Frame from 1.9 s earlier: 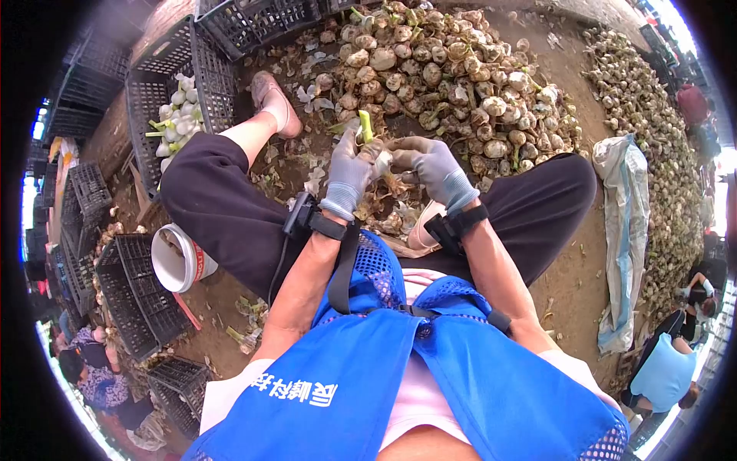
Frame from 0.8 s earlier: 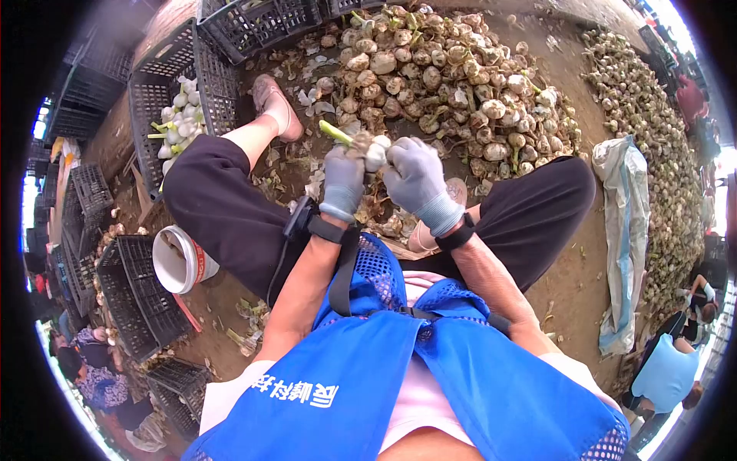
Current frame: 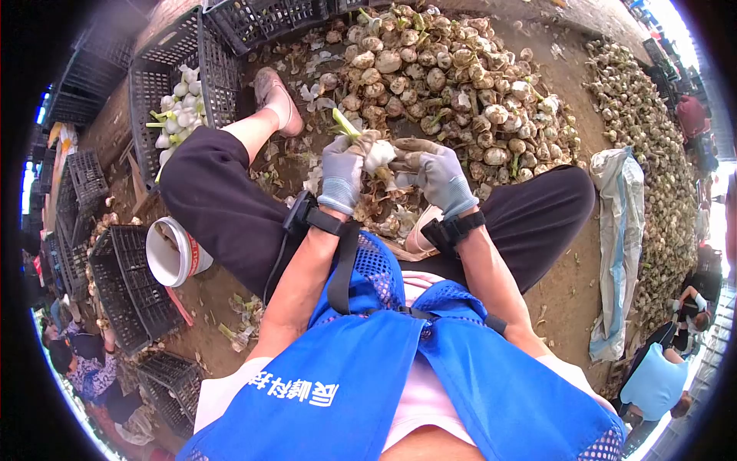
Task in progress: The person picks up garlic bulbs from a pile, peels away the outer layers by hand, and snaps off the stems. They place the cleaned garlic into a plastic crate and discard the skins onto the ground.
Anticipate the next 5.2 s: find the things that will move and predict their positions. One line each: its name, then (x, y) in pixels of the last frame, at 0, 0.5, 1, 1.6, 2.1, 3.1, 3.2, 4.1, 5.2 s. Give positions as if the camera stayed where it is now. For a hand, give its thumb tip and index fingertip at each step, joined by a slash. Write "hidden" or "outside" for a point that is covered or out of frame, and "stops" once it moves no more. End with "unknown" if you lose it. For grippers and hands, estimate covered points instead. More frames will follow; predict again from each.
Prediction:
garlic bulb with green stem: (378, 152) (367, 145) (388, 163) (285, 78) hidden hidden hidden hidden hidden
left hand: (372, 136)/(375, 133) (348, 128)/(364, 124) (300, 130)/(311, 145) (393, 182)/(391, 169) (383, 165)/(374, 172) (400, 151)/(394, 131) (396, 151)/(393, 133) (397, 149)/(388, 125) (376, 140)/(405, 157)
right hand: (404, 152)/(397, 145) (399, 179)/(392, 169) (388, 166)/(394, 137) (289, 80)/(291, 74) (385, 141)/(385, 137) (416, 139)/(411, 139) (421, 142)/(413, 140) (412, 146)/(406, 136) (421, 157)/(412, 151)

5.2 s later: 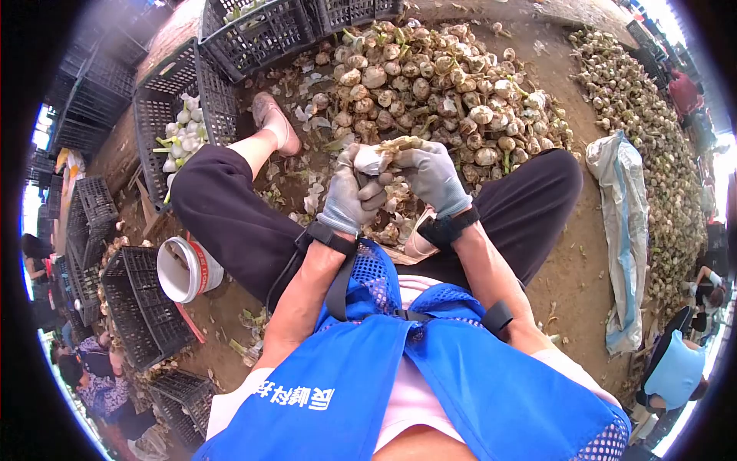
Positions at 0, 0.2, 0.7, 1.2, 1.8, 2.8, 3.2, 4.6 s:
garlic bulb with green stem: (371, 159) (381, 157) (379, 163) (373, 184) (379, 174) (371, 166) (371, 158) (359, 156)
left hand: (356, 145)/(384, 158) (366, 143)/(388, 153) (363, 147)/(382, 141) (373, 166)/(388, 174) (381, 156)/(386, 156) (358, 148)/(376, 146) (350, 143)/(363, 137) (346, 138)/(358, 135)
right hand: (398, 156)/(389, 151) (409, 156)/(401, 147) (447, 133)/(440, 123) (390, 161)/(383, 155) (401, 148)/(394, 144) (400, 151)/(394, 145) (419, 139)/(404, 128) (375, 146)/(373, 147)

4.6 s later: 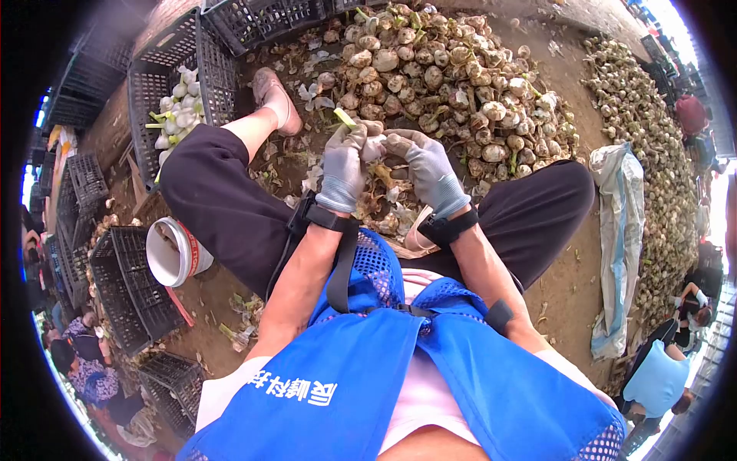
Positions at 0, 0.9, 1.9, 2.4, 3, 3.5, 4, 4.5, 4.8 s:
garlic bulb with green stem: (372, 146) (370, 143) (362, 144) (340, 140) hidden hidden hidden hidden hidden
garlic bulb with thick green stem: hidden hidden hidden hidden hidden (435, 146) (373, 129) (391, 154) (394, 150)
left hand: (359, 125)/(372, 124) (360, 123)/(363, 124) (346, 119)/(362, 126) (329, 123)/(341, 129) (333, 138)/(340, 140) (343, 145)/(351, 145) (362, 124)/(377, 120) (386, 138)/(394, 126) (387, 135)/(397, 124)
right hand: (392, 138)/(387, 138) (390, 152)/(391, 132) (395, 161)/(393, 146) (378, 167)/(372, 142) (337, 81)/(340, 87) (432, 154)/(436, 140) (407, 120)/(396, 116) (407, 138)/(398, 135) (416, 149)/(406, 142)

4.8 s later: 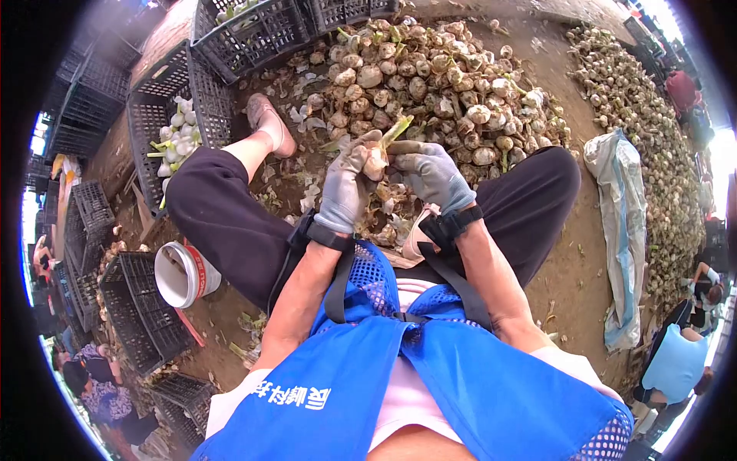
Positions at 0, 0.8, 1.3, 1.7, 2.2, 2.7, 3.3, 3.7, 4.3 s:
garlic bulb with thick green stem: (375, 161) (366, 166) (363, 162) (365, 158) (350, 161) (357, 159) (354, 160) (356, 167) (365, 165)
left hand: (367, 148)/(377, 136) (349, 149)/(374, 157) (352, 145)/(361, 147) (351, 140)/(363, 140) (333, 144)/(350, 141) (341, 145)/(355, 138) (338, 146)/(348, 142) (345, 152)/(351, 147) (351, 147)/(356, 144)
right hand: (396, 158)/(387, 153) (391, 166)/(382, 156) (393, 171)/(381, 166) (395, 170)/(384, 161) (384, 159)/(383, 135) (383, 153)/(375, 152) (372, 158)/(370, 159) (370, 160)/(369, 163) (384, 163)/(385, 164)

